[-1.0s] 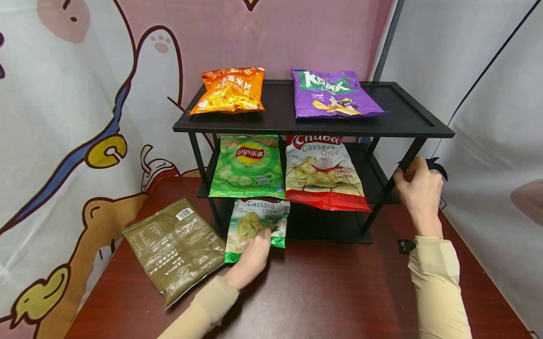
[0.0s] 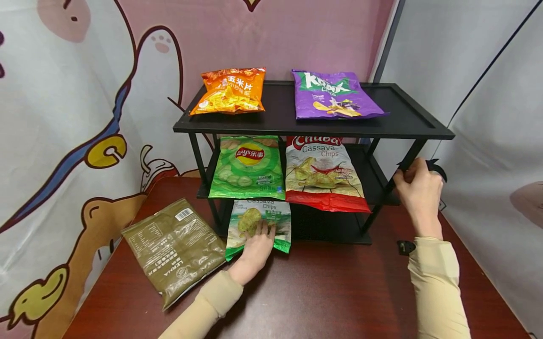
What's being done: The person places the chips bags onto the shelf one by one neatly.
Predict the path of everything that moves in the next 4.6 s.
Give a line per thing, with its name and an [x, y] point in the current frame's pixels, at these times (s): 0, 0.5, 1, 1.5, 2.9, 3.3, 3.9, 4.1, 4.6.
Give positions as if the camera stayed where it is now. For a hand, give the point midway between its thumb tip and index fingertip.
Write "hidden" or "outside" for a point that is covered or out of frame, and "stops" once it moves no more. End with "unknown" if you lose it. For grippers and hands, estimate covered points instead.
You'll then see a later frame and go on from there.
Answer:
brown and light blue chips bag: [174, 250] [174, 250] [174, 250] [174, 250] [174, 250] [171, 245] [170, 243] [169, 241] [171, 233]
left hand: [275, 238] [272, 243] [272, 252] [273, 248] [235, 254] [213, 255] [203, 258] [201, 256] [196, 245]

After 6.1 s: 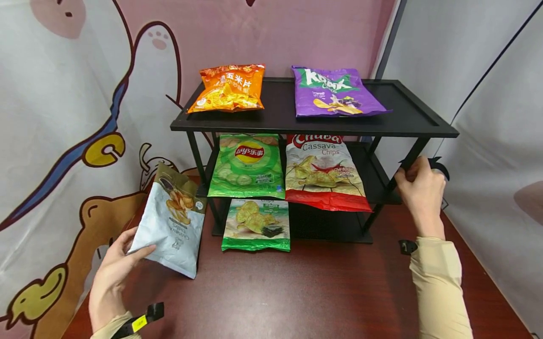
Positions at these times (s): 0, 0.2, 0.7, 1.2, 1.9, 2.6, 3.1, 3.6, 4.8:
brown and light blue chips bag: [171, 223] [169, 224] [165, 230] [162, 236] [160, 238] [157, 244] [151, 247] [157, 257] [256, 251]
left hand: [156, 240] [146, 237] [130, 245] [189, 241] [183, 247] [160, 252] [149, 255] [142, 263] [224, 251]

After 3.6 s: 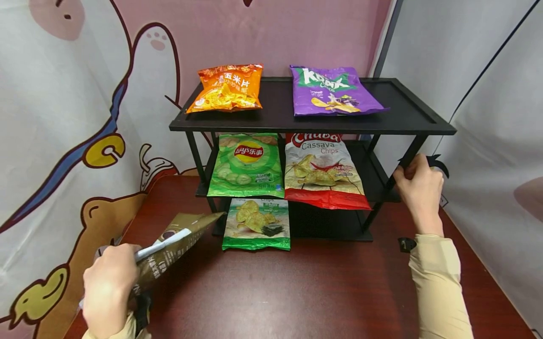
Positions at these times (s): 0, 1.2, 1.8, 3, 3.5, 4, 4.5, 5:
brown and light blue chips bag: [157, 256] [256, 250] [296, 257] [325, 256] [323, 255] [323, 252] [327, 240] [327, 223]
left hand: [143, 263] [224, 250] [278, 248] [309, 219] [300, 228] [329, 294] [325, 276] [316, 246]

